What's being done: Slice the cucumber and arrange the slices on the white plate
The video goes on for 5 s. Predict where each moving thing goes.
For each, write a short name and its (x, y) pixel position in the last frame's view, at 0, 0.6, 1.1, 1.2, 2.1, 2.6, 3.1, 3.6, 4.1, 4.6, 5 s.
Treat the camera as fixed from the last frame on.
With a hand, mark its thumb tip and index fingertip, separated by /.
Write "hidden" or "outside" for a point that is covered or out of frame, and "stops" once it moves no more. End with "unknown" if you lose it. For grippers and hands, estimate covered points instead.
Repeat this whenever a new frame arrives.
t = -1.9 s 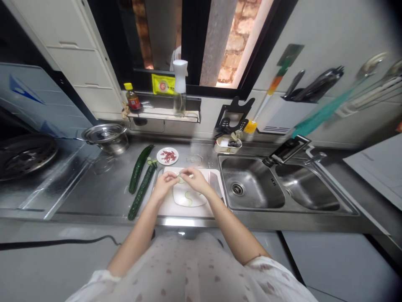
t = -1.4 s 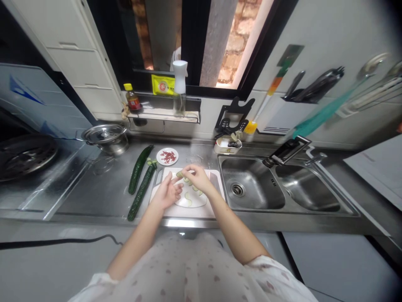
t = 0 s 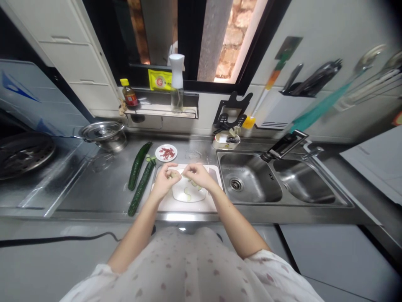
thin cucumber slices: (177, 174) (183, 179) (187, 191) stops
left hand: (182, 176)/(177, 165) (184, 183)/(180, 177) (183, 193)/(184, 191) (183, 193)/(184, 192) (183, 195)/(185, 194) (183, 198)/(187, 196) stops
right hand: (185, 172)/(184, 176) (188, 179)/(189, 182) (191, 190)/(191, 191) (191, 190)/(191, 192) (190, 191)/(190, 190) (190, 192)/(191, 190) (195, 188)/(195, 186) (193, 192)/(195, 190) stops

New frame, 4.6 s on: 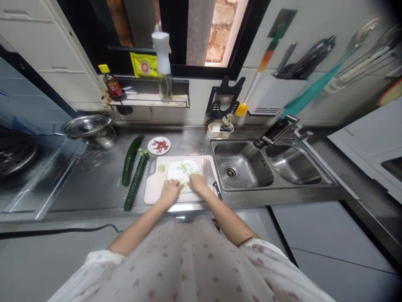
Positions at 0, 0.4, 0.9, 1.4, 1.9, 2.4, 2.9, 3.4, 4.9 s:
thin cucumber slices: (161, 169) (161, 169) (161, 169) (161, 167) (161, 167) (163, 168) (169, 168) (174, 165) (179, 166)
left hand: (179, 189)/(182, 189) (179, 188)/(182, 188) (176, 184)/(181, 181) (161, 169)/(158, 168) (160, 169)/(158, 169) (161, 169)/(160, 168) (168, 168)/(166, 165) (175, 167)/(173, 163) (175, 164)/(172, 155)
right hand: (188, 182)/(190, 179) (189, 180)/(189, 180) (197, 178)/(196, 180) (199, 178)/(197, 178) (200, 179)/(198, 179) (199, 180)/(198, 181) (193, 175)/(191, 176) (176, 167)/(175, 166) (178, 165)/(178, 167)

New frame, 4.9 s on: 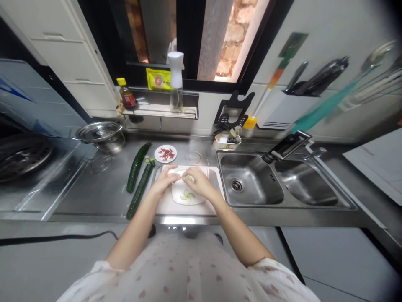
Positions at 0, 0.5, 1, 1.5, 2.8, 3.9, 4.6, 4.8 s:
thin cucumber slices: (185, 178) (180, 176) (179, 178) (178, 182) stops
left hand: (181, 176)/(178, 166) (180, 175)/(177, 162) (178, 175)/(177, 166) (175, 180)/(176, 172) (175, 181)/(177, 179) stops
right hand: (183, 177)/(183, 179) (183, 176)/(183, 180) (182, 180)/(181, 182) (180, 184)/(180, 186) stops

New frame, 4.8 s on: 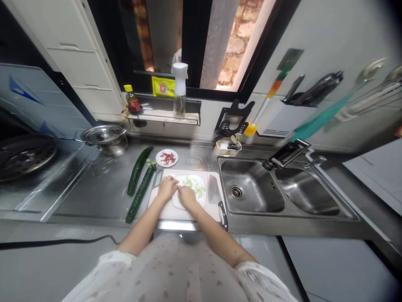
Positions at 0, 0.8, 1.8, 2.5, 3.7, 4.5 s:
thin cucumber slices: hidden (167, 180) (172, 179) (180, 180) (177, 179) (174, 177)
left hand: (176, 185)/(179, 183) (167, 180)/(164, 179) (169, 178)/(168, 176) (181, 180)/(179, 178) (179, 180)/(176, 171) (177, 179)/(175, 170)
right hand: (180, 190)/(178, 189) (198, 192)/(195, 191) (194, 184)/(190, 183) (182, 177)/(181, 180) stops

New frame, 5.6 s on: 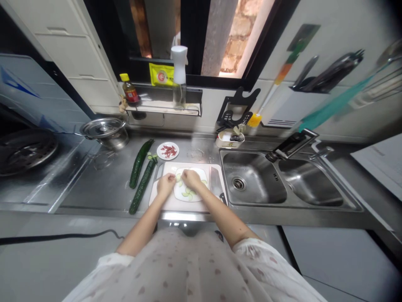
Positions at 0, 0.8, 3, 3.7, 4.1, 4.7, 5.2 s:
right hand: (183, 175)/(184, 176) (183, 177)/(183, 176) (184, 179)/(185, 180) (184, 183)/(183, 183) stops

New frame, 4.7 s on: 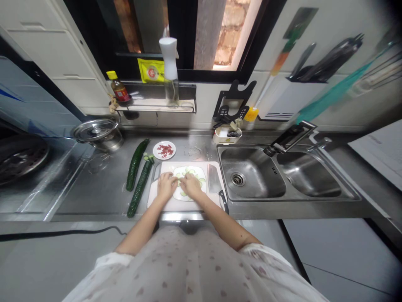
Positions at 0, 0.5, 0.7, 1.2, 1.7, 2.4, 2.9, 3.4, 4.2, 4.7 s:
small red chili piece: hidden hidden hidden hidden hidden hidden hidden hidden (169, 152) (177, 157)
left hand: (176, 182)/(177, 180) (176, 182)/(178, 181) (176, 182)/(179, 180) (176, 182)/(179, 182) (174, 180)/(179, 179) (166, 159)/(166, 157) (170, 152)/(169, 151) (172, 151)/(171, 151) (170, 150)/(170, 151) (176, 156)/(177, 157)
right hand: (181, 183)/(181, 182) (181, 183)/(180, 181) (182, 182)/(181, 181) (183, 182)/(183, 183) (187, 182)/(186, 181) (202, 185)/(199, 184) (202, 185)/(199, 184) (204, 185)/(200, 185) (201, 182)/(198, 182) (192, 163)/(190, 164)

